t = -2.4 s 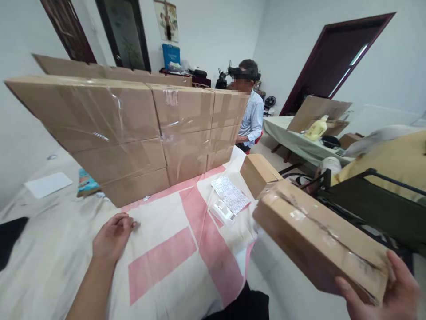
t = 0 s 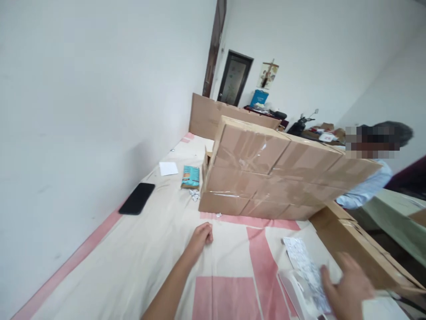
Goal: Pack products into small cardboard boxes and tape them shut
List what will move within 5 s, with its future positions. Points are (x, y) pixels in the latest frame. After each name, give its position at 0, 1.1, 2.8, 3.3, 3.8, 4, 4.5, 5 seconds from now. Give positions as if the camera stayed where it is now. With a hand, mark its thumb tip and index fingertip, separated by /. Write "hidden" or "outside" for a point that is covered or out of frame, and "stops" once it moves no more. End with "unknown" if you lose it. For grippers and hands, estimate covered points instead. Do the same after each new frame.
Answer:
small cardboard box with torn flaps: hidden (207, 162) (207, 162) (199, 163) (194, 163) (188, 155) (168, 149) (239, 316)
blue and yellow snack packet: (190, 177) (190, 177) (190, 177) (190, 177) (183, 177) (180, 173) (132, 195) outside
white tape dispenser: (298, 293) (268, 257) (273, 232) stops
left hand: (213, 223)/(209, 234) (177, 212)/(177, 214) (175, 192)/(172, 190) (172, 179)/(178, 178) (177, 177)/(180, 182) (171, 175)/(175, 176) (163, 212)/(146, 181) outside

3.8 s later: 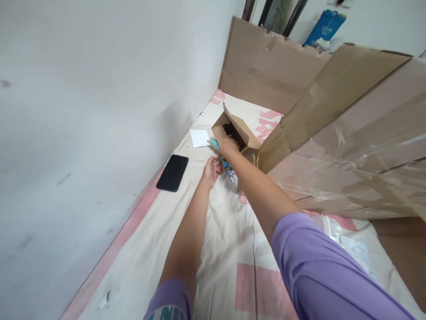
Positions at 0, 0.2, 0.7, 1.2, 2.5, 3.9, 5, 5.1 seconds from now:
small cardboard box with torn flaps: (236, 136) (232, 125) (317, 148) outside outside outside outside outside
blue and yellow snack packet: (220, 153) (218, 149) (201, 240) outside outside hidden (296, 264) (296, 264)
left hand: (214, 153)/(218, 159) (209, 151)/(213, 152) (267, 290)/(228, 216) outside unknown
right hand: (211, 148)/(224, 136) (210, 144)/(222, 131) (205, 209)/(214, 173) outside outside outside outside outside

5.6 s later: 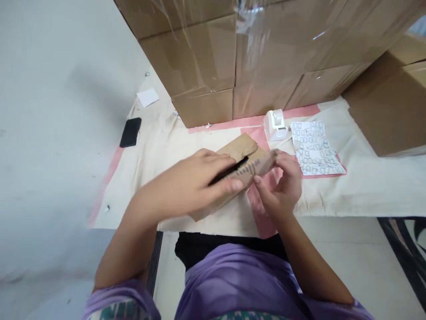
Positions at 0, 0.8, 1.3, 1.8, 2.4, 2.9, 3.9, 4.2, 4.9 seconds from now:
small cardboard box with torn flaps: (226, 176) (189, 142) stops
white tape dispenser: (276, 125) (276, 125) (276, 125) (280, 131) (280, 132) (279, 132) (277, 134) stops
left hand: (242, 179)/(238, 168) (268, 171)/(280, 147) (281, 134)/(260, 113) (291, 139)/(279, 116) (292, 138)/(270, 117) (292, 137)/(275, 120) (271, 121)/(272, 124) (277, 122)/(270, 125) (279, 124)/(280, 124)
right hand: (256, 175)/(272, 161) (297, 115)/(287, 123) (283, 122)/(283, 127) (283, 121)/(286, 130) (291, 141)/(306, 152) (289, 140)/(304, 151) (286, 134)/(298, 147) (288, 134)/(294, 146) (286, 138)/(293, 147)

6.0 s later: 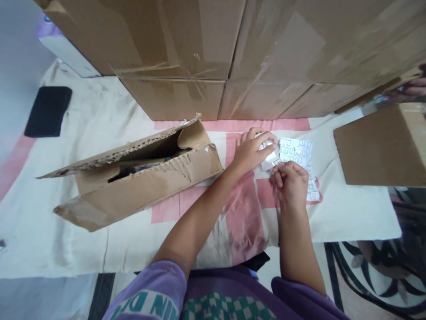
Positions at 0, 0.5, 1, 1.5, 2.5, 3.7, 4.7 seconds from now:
small cardboard box with torn flaps: (140, 175) (140, 175) (140, 175) (140, 175) (140, 175) (147, 180) (153, 174)
strip of clear tape: hidden hidden hidden hidden (196, 250) (131, 178) (140, 172)
left hand: (272, 146)/(275, 145) (273, 146)/(275, 145) (273, 147)/(275, 145) (274, 148)/(276, 142) (201, 291)/(189, 245) (108, 190)/(127, 190) (119, 163)/(119, 150)
right hand: (278, 167)/(285, 177) (275, 166)/(283, 178) (274, 167)/(280, 178) (274, 167)/(281, 180) (212, 251)/(200, 273) (155, 182)/(152, 151) (156, 183)/(153, 158)

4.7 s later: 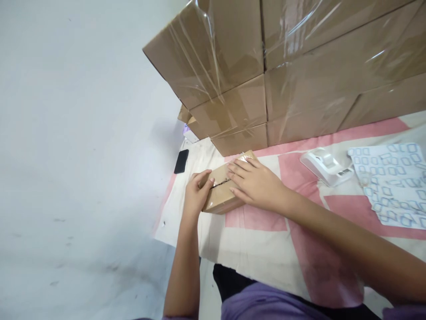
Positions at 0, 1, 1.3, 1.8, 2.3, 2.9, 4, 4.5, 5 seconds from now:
sheet of blue-bordered labels: (391, 184) (391, 184) (386, 176) (397, 197) (393, 198) stops
left hand: (212, 178)/(212, 173) (322, 243)/(333, 248) (408, 230)/(413, 226) (403, 219)/(391, 194) (401, 221)/(385, 192) (403, 220)/(386, 191) (404, 220)/(387, 191) (402, 220)/(389, 191) (402, 219)/(394, 192)
right hand: (230, 188)/(227, 175) (406, 169)/outside (397, 178)/(391, 166) (396, 181)/(383, 182) (398, 183)/(383, 183) (395, 184)/(386, 184) (399, 184)/(387, 184) stops

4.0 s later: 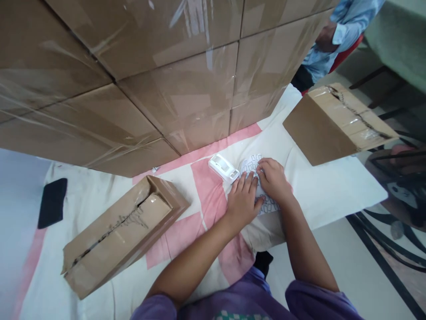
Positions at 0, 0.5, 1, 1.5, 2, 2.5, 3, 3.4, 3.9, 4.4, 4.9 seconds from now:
small cardboard box with torn flaps: (125, 236) (125, 236) (125, 236) (125, 236) (125, 236) (125, 236) (125, 236) (125, 236) (101, 253) (107, 243) (107, 246)
sheet of blue-bordered labels: (260, 182) (259, 182) (259, 181) (260, 182) (260, 188) (270, 200) stops
small label sticker: hidden hidden hidden hidden (256, 170) (252, 192) (250, 205) (214, 212) (171, 215) (161, 222) (159, 224)
left hand: (264, 196)/(257, 177) (264, 196)/(257, 178) (264, 196)/(259, 177) (263, 196)/(260, 180) (255, 194)/(258, 192) (261, 200)/(256, 197) (250, 198)/(252, 200) (143, 208)/(151, 203) (125, 237)/(128, 215) (129, 226)/(132, 207) (129, 228)/(130, 209)
right hand: (261, 171)/(256, 172) (260, 171)/(256, 171) (260, 170)/(257, 171) (262, 169)/(260, 169) (259, 172)/(260, 170) (253, 197)/(265, 194) (251, 214)/(262, 210) (219, 209)/(224, 206) (167, 219)/(177, 209) (155, 227)/(163, 205) (152, 226)/(168, 211)

